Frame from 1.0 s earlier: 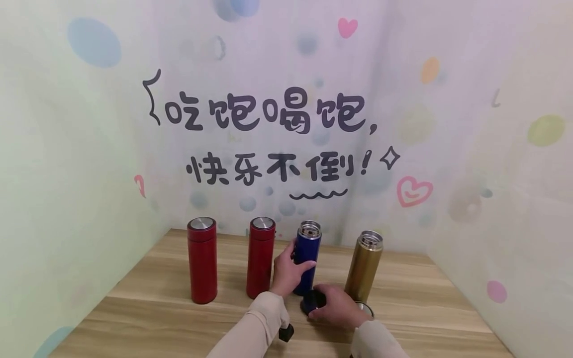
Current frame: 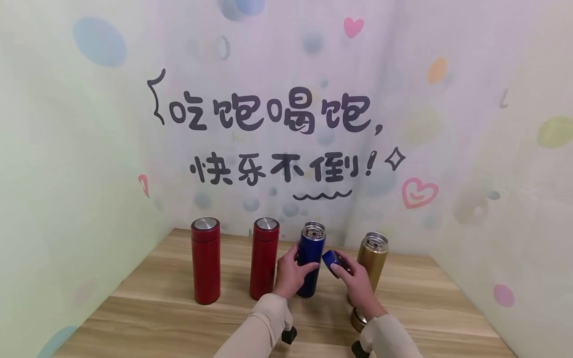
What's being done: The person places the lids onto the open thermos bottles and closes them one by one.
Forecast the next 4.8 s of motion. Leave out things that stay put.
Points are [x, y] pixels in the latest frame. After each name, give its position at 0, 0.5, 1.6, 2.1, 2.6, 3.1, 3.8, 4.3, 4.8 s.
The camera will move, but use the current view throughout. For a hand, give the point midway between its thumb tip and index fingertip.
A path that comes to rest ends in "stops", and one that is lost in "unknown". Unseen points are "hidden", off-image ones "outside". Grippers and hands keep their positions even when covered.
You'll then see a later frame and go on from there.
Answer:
blue thermos lid: [333, 261] [333, 249] [323, 221] [316, 223] stops
right hand: [332, 256] [334, 243] [321, 218] [311, 218] [311, 224] stops

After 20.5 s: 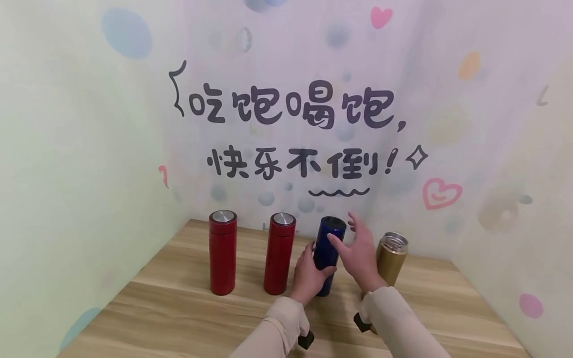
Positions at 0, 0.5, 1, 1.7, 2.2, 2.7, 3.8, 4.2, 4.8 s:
gold thermos lid: [373, 321] [373, 321] [373, 321] [373, 321] [381, 317] [380, 317] [379, 318] [386, 321] [399, 313]
gold thermos bottle: [389, 261] [389, 261] [389, 261] [389, 261] [389, 261] [389, 261] [389, 269] [385, 271] [381, 274]
left hand: [323, 252] [326, 243] [334, 255] [352, 268] [369, 265] [373, 260] [378, 262] [373, 263] [369, 266]
right hand: [337, 223] [346, 234] [356, 259] [373, 299] [373, 310] [374, 314] [372, 318] [378, 319] [393, 309]

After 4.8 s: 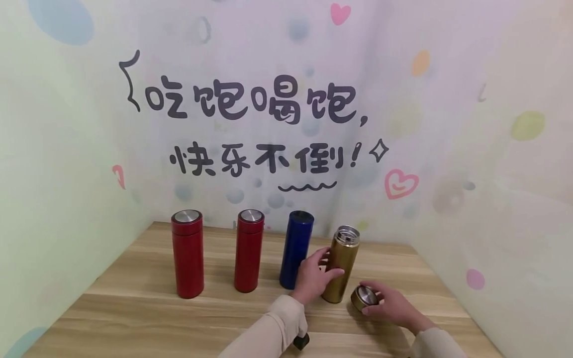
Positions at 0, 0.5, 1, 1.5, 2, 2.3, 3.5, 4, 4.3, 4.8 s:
gold thermos lid: [364, 299] [369, 268] [372, 260] [371, 245] [365, 233] [364, 231] [350, 232] stops
right hand: [360, 296] [367, 265] [370, 257] [371, 242] [366, 232] [364, 228] [348, 228] [348, 231] stops

